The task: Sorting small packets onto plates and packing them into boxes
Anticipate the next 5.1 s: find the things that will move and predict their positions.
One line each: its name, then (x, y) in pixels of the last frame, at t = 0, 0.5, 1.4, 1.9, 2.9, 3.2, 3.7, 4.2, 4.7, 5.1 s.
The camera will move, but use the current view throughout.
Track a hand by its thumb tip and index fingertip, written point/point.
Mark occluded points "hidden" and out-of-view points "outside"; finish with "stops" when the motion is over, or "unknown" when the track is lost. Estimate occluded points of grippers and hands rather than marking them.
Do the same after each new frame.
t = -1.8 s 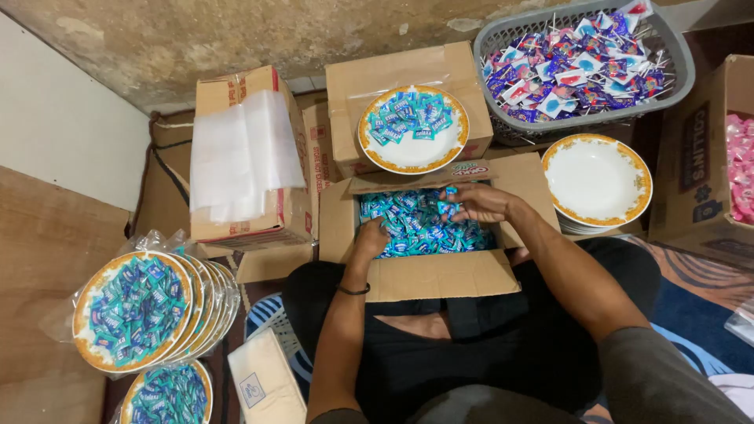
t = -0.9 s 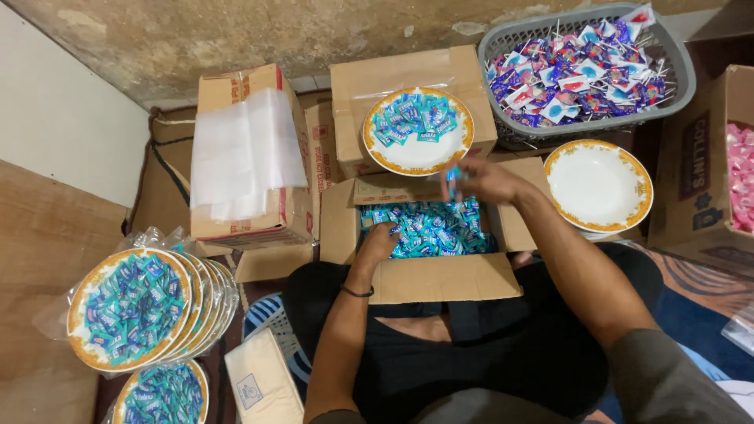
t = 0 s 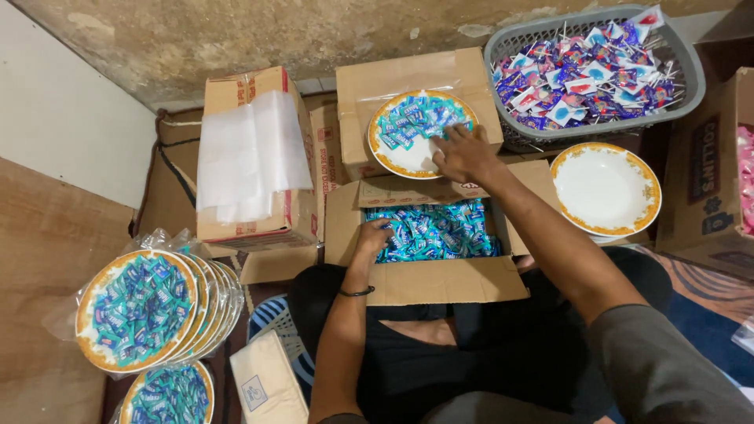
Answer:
handful of teal candy packets: (388, 228) (385, 221) (404, 142) stops
handful of teal candy packets: hidden hidden hidden hidden hidden (460, 212) (460, 208) (465, 203) (446, 141) (442, 140)
left hand: (393, 233)/(392, 221) (393, 219)/(384, 210) (434, 155)/(410, 146) (443, 254)/(435, 246) (399, 235)/(408, 231) (400, 232)/(404, 230) (394, 224)/(401, 223) (399, 215)/(402, 213) (405, 229)/(405, 219) (407, 231)/(406, 222)
right hand: (435, 153)/(431, 140) (467, 167)/(454, 157) (452, 204)/(454, 205) (450, 235)/(456, 235) (460, 219)/(456, 212) (458, 212)/(455, 209) (458, 204)/(453, 207) (464, 202)/(453, 205) (453, 129)/(442, 126) (425, 159)/(423, 147)

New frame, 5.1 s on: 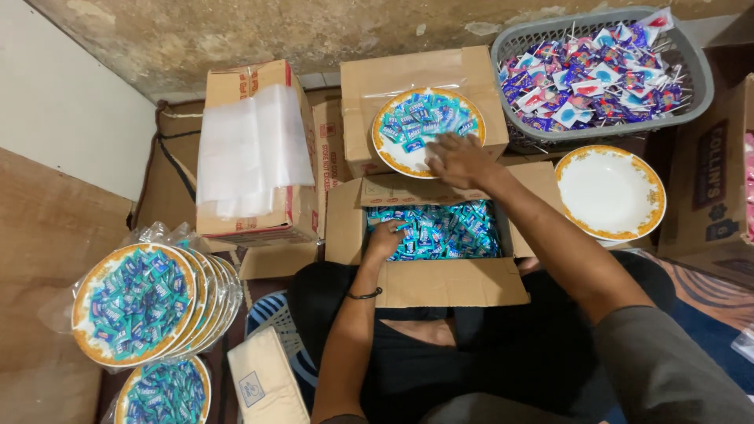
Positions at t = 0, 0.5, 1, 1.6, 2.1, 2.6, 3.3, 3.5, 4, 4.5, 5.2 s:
handful of teal candy packets: (398, 226) (410, 183) (411, 148) (410, 139) (410, 139) (410, 139) (410, 139) (410, 139) hidden hidden hidden
handful of teal candy packets: hidden hidden hidden hidden hidden hidden (456, 217) (456, 216) (459, 138) (445, 139) (445, 134)
left hand: (406, 230)/(406, 221) (403, 180)/(413, 170) (441, 168)/(429, 149) (448, 178)/(421, 151) (426, 242)/(404, 215) (401, 237)/(407, 229) (393, 229)/(404, 223) (392, 229)/(401, 220) (401, 225)/(399, 211) (400, 222)/(404, 215) (401, 222)/(398, 212)
right hand: (427, 159)/(424, 146) (462, 171)/(459, 159) (458, 178)/(457, 159) (459, 181)/(460, 156) (455, 242)/(456, 214) (451, 239)/(463, 233) (455, 223)/(452, 220) (454, 222)/(453, 219) (453, 140)/(447, 126) (440, 161)/(432, 148) (435, 157)/(435, 141)

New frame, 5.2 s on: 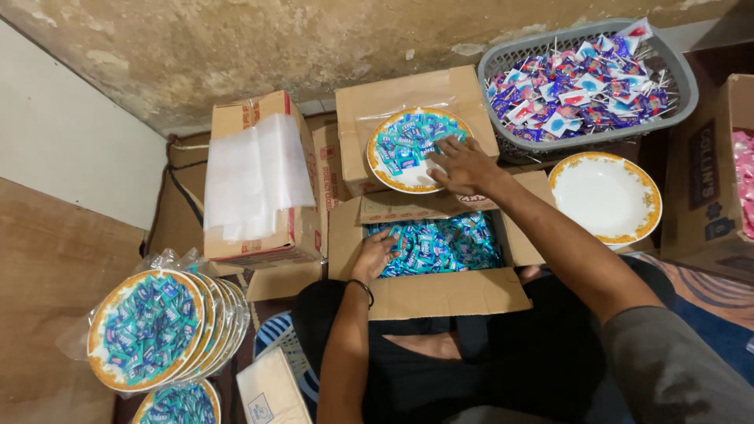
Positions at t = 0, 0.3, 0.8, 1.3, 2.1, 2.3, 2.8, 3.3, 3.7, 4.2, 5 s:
handful of teal candy packets: (394, 238) (396, 246) (413, 164) (432, 158) (436, 158) stops
handful of teal candy packets: hidden hidden hidden hidden hidden hidden hidden hidden hidden (465, 223) (474, 209)
left hand: (400, 237)/(397, 227) (401, 244)/(406, 231) (399, 173)/(409, 160) (474, 171)/(455, 158) (454, 183)/(440, 155) (447, 247)/(441, 239) (421, 259)/(423, 244) (402, 249)/(410, 245) (393, 237)/(400, 232) (396, 241)/(403, 233) (400, 239)/(407, 232)
right hand: (428, 173)/(427, 157) (434, 170)/(430, 163) (457, 204)/(461, 201) (453, 205)/(458, 204) (447, 221)/(452, 220) (444, 242)/(460, 241) (451, 258)/(449, 250) (461, 237)/(462, 239) (457, 256)/(453, 250) (460, 222)/(460, 223) (464, 206)/(467, 210)

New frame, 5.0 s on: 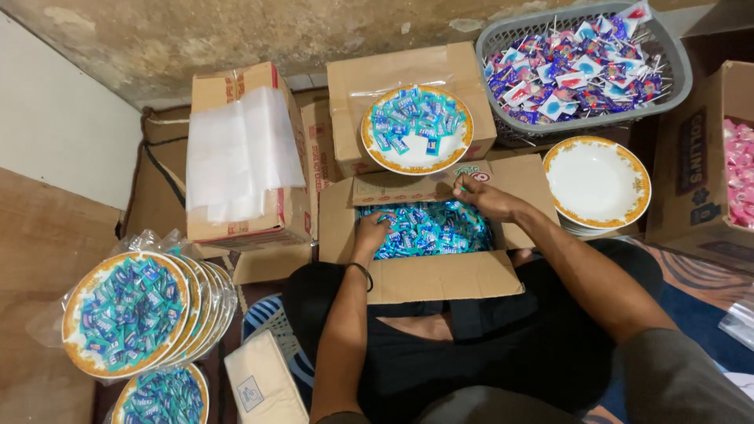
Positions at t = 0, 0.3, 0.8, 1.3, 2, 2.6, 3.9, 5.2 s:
handful of teal candy packets: (462, 192) (460, 201) (426, 137) (424, 134) hidden hidden hidden hidden
handful of teal candy packets: (386, 219) (387, 219) (387, 225) (390, 239) (392, 181) (411, 141) stops
left hand: (387, 221)/(394, 215) (388, 221)/(394, 214) (392, 225)/(399, 213) (392, 227)/(397, 224) (397, 178)/(399, 165) (441, 154)/(421, 147) (414, 245)/(406, 222) (384, 217)/(388, 211)
right hand: (452, 189)/(455, 193) (457, 184)/(451, 191) (437, 136)/(423, 124) (418, 148)/(416, 137) (448, 163)/(444, 148) (445, 166)/(440, 149) (444, 240)/(441, 222) (459, 191)/(444, 187)

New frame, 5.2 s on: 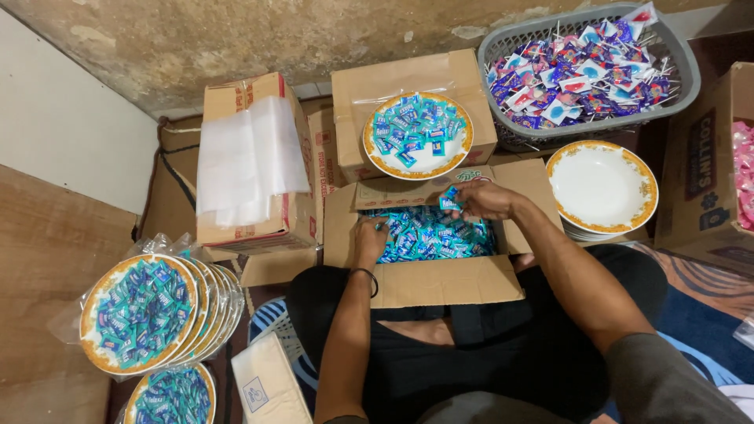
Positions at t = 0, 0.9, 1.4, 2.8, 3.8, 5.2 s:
handful of teal candy packets: (450, 201) (428, 148) (432, 144) (434, 146) hidden hidden
handful of teal candy packets: (383, 226) (391, 232) (396, 151) (402, 155) (402, 155) hidden
handful of teal candy packets: hidden hidden hidden hidden (447, 219) (426, 150)
left hand: (385, 224)/(389, 218) (393, 223)/(395, 215) (403, 157)/(410, 142) (422, 250)/(400, 227) (406, 229)/(406, 223) (405, 241)/(405, 237)
right hand: (456, 199)/(441, 195) (430, 162)/(423, 150) (442, 164)/(431, 152) (443, 252)/(447, 223) (450, 223)/(446, 222) (423, 164)/(420, 153)

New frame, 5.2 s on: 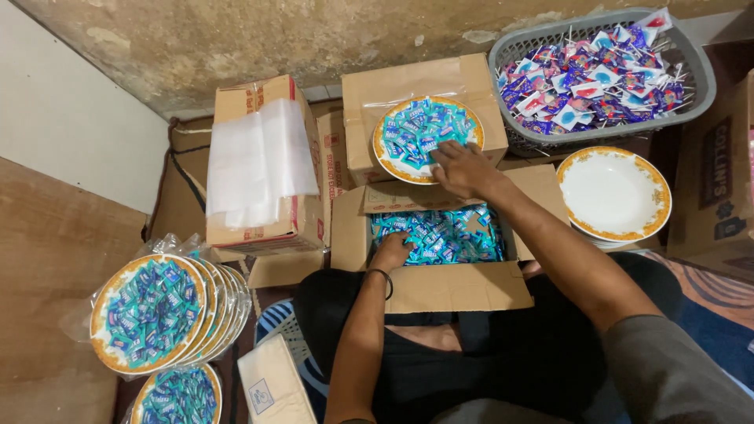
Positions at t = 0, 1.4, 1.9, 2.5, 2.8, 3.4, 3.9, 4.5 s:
handful of teal candy packets: hidden hidden hidden hidden (464, 232) (453, 146) stops
handful of teal candy packets: hidden hidden hidden hidden (396, 229) (402, 233) (402, 233) (410, 154)
left hand: (412, 244)/(413, 240) (431, 237)/(424, 237) (421, 252)/(423, 241) (402, 233)/(405, 226) (399, 224)/(400, 222) (404, 235)/(410, 228) (404, 234)/(409, 228) (420, 175)/(416, 157)
right hand: (433, 167)/(429, 156) (454, 246)/(460, 247) (453, 254)/(448, 242) (462, 250)/(456, 242) (465, 236)/(465, 238) (452, 148)/(444, 137) (441, 168)/(439, 153) (453, 181)/(450, 160)

